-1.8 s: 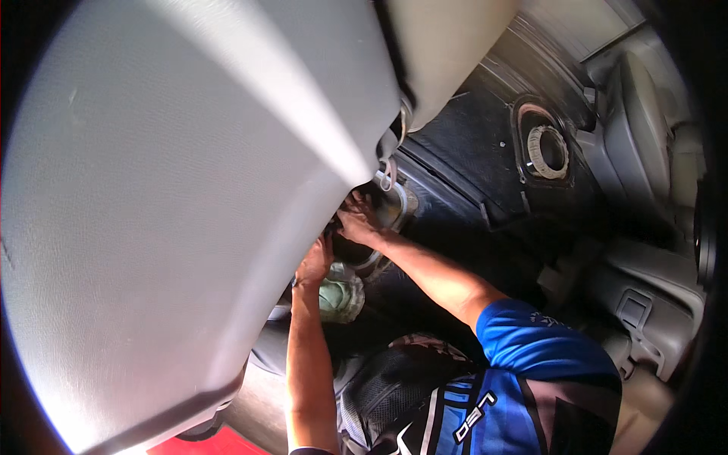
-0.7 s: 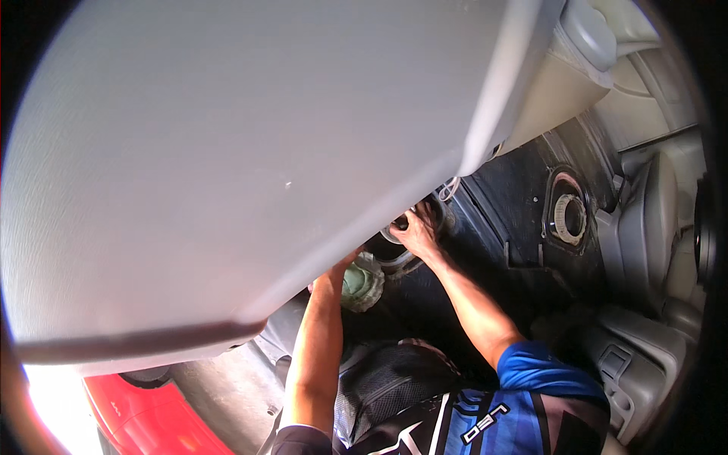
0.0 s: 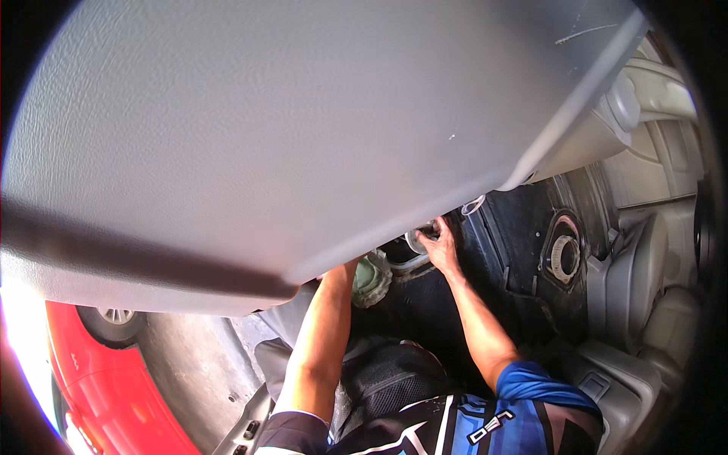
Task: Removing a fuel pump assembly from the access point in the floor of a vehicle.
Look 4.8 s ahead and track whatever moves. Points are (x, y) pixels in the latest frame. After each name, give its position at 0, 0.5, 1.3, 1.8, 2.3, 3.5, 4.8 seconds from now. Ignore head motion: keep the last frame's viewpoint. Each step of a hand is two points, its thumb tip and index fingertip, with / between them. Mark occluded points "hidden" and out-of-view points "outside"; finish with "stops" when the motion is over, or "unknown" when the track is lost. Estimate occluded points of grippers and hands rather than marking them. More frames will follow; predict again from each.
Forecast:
fuel pump assembly with white round flange: (420, 237) (419, 238) (420, 238) (422, 240) (431, 235) (425, 245) (441, 222)
left hand: (370, 227)/(367, 211) (368, 227)/(366, 212) (391, 233)/(388, 216) (376, 232)/(374, 217) unknown
right hand: (417, 234)/(427, 214) (414, 234)/(425, 214) (412, 232)/(426, 215) (418, 239)/(429, 219) (425, 236)/(437, 214) (421, 252)/(434, 232) (445, 226)/(455, 208)

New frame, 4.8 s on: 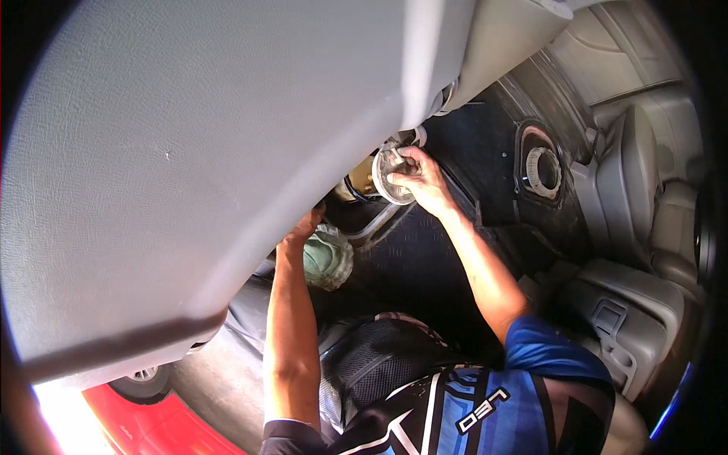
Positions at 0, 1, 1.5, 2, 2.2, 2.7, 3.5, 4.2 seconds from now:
right hand: (389, 180)/(394, 156) (410, 179)/(405, 154) (415, 184)/(411, 161) (413, 176)/(409, 156) (417, 168)/(414, 147) (417, 180)/(407, 158) (414, 178)/(401, 157) (415, 183)/(403, 164)

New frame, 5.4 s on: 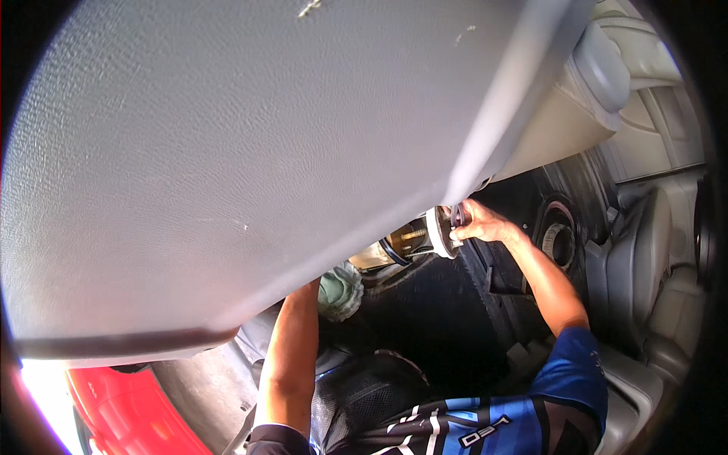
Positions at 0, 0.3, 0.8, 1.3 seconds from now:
right hand: (454, 239)/(439, 213) (455, 250)/(440, 218) (460, 268)/(445, 236) (477, 275)/(457, 236)

